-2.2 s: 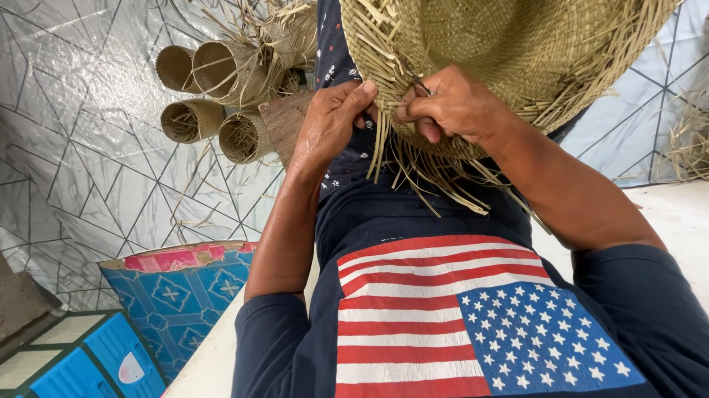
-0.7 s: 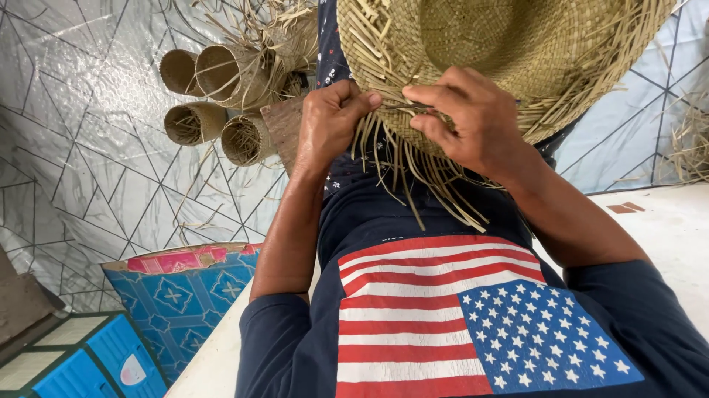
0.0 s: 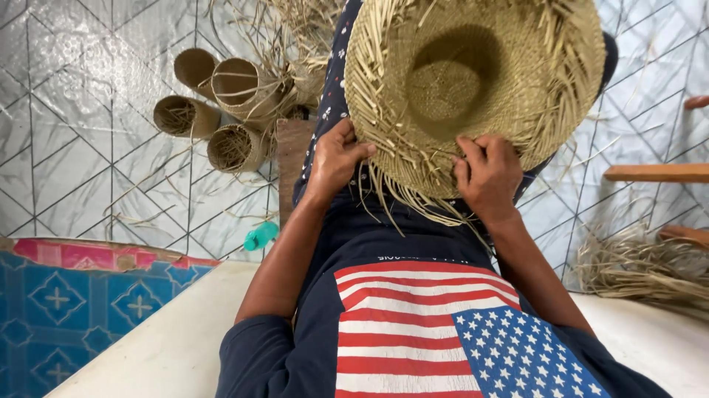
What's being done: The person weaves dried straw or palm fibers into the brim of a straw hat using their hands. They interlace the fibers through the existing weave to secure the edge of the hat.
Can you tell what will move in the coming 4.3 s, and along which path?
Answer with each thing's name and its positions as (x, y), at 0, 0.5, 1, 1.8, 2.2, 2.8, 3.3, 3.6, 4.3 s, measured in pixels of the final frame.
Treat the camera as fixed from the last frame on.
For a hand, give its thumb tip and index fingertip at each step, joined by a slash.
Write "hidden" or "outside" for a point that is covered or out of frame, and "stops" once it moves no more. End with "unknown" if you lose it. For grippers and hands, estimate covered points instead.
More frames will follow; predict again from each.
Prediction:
woven straw hat: (471, 80) (438, 57) (410, 53) (431, 56) (447, 68) (455, 62) (448, 67) stops
metal weaving tool with blue handle: hidden hidden (568, 154) (463, 182) (479, 191) (519, 168) hidden hidden hidden
left hand: (375, 147)/(369, 123) (345, 134)/(338, 112) (332, 118)/(323, 97) (383, 165)/(379, 164) (372, 190)/(371, 182) (335, 218)/(346, 209) (379, 133)/(372, 118) (390, 143)/(368, 122) (392, 154)/(377, 138)
right hand: (456, 156)/(460, 137) (482, 152)/(482, 134) (534, 132)/(526, 142) (441, 189)/(454, 175) (453, 198)/(459, 187) (494, 166)/(505, 162) (554, 139)/(558, 109) (462, 152)/(448, 130) (434, 158)/(414, 136)

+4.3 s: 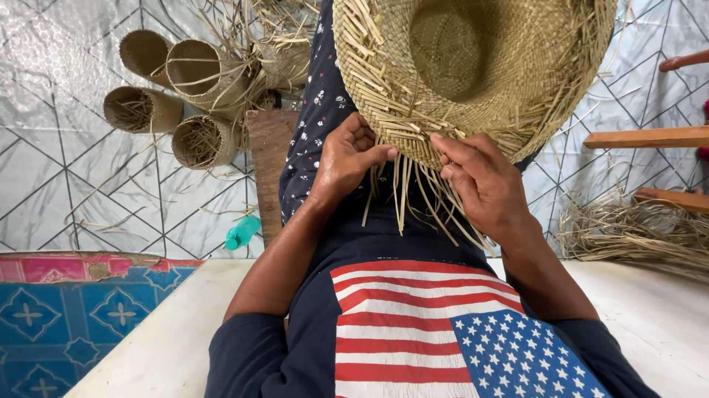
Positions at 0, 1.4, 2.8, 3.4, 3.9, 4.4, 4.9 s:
woven straw hat: (471, 55) (467, 63) (465, 73) (463, 70) (467, 66) (468, 62) (470, 67)
metal weaving tool with blue handle: hidden (386, 141) (502, 135) (502, 139) (496, 147) hidden hidden
left hand: (394, 150)/(379, 130) (385, 135)/(375, 123) (384, 136)/(379, 129) (387, 138)/(381, 131) (386, 140)/(380, 134) (358, 140)/(359, 136) (362, 160)/(366, 158)
right hand: (449, 160)/(432, 135) (424, 138)/(393, 137) (424, 142)/(396, 142) (420, 138)/(402, 147) (416, 147)/(396, 153) (401, 143)/(391, 139) (392, 145)/(385, 144)

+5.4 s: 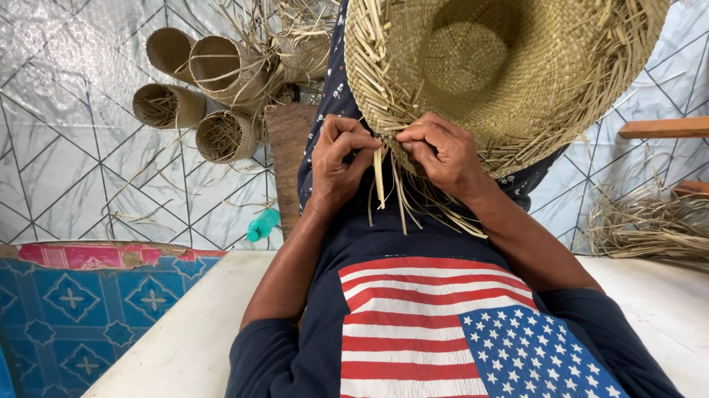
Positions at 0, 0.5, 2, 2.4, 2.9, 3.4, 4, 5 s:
left hand: (382, 146)/(376, 143) (375, 160)/(371, 156) (377, 140)/(369, 134) (379, 142)/(383, 135) (387, 134)/(361, 100) (384, 143)/(372, 141) (381, 136)/(368, 148) (391, 136)/(383, 127)
right hand: (406, 135)/(400, 136) (408, 132)/(402, 135) (403, 138)/(397, 142) (404, 137)/(397, 140) (411, 137)/(398, 135) (436, 147)/(422, 149) (462, 155)/(445, 147) (433, 151)/(412, 148)

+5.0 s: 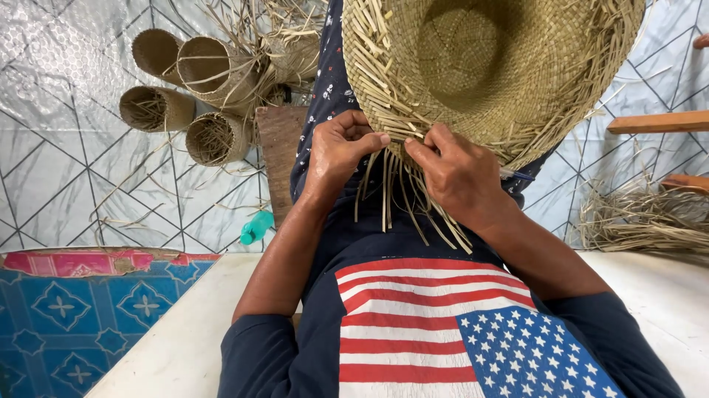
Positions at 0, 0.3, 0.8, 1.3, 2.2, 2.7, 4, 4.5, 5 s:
woven straw hat: (487, 55) (486, 57) (486, 63) (486, 66) (489, 67) (492, 50) (487, 69) stops
metal weaving tool with blue handle: (514, 175) (501, 170) (502, 169) (502, 169) (499, 161) (500, 165) hidden hidden (492, 162)
left hand: (386, 137)/(378, 128) (392, 134)/(380, 129) (381, 132)/(372, 136) (382, 130)/(374, 133) (385, 135)/(377, 131) (373, 135)/(378, 134) (374, 145)/(371, 139) (377, 143)/(375, 135) (391, 161)/(384, 149)
right hand: (429, 151)/(407, 148) (429, 144)/(405, 142) (420, 154)/(408, 151) (426, 144)/(406, 140) (417, 146)/(401, 151) (420, 135)/(408, 136) (411, 135)/(407, 137) stops

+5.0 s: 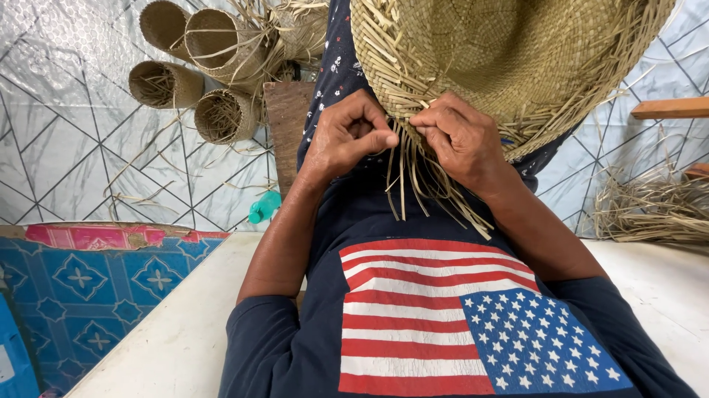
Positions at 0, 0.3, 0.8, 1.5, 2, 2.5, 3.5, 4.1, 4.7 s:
woven straw hat: (505, 44) (502, 50) (498, 59) (498, 57) (501, 52) stops
metal weaving tool with blue handle: (505, 143) (507, 148) hidden hidden hidden hidden hidden (542, 137) (518, 131)
left hand: (399, 140)/(392, 127) (391, 124)/(379, 113) (397, 132)/(388, 134) (398, 130)/(389, 127) (398, 125)/(391, 121) (398, 142)/(387, 123) (399, 134)/(395, 120) (391, 121)/(386, 103) (400, 112)/(386, 103)
right hand: (422, 118)/(414, 122) (419, 123)/(410, 125) (451, 137)/(444, 141) (478, 129)/(467, 127) (469, 131)/(459, 121) (444, 117)/(439, 111) (465, 44)/(451, 10) (452, 121)/(428, 120) (438, 123)/(414, 122)

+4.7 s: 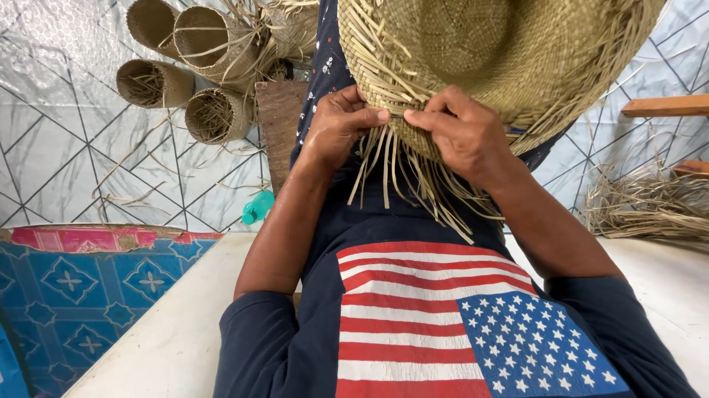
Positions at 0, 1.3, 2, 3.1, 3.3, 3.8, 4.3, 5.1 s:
left hand: (393, 112)/(379, 102) (384, 106)/(372, 107) (382, 119)/(384, 113) (377, 117)/(374, 118) (373, 120)/(369, 123) (371, 119)/(368, 126) (372, 120)/(371, 125) (389, 138)/(380, 119)
right hand: (431, 123)/(407, 122) (427, 115)/(405, 113) (417, 116)/(407, 112) stops

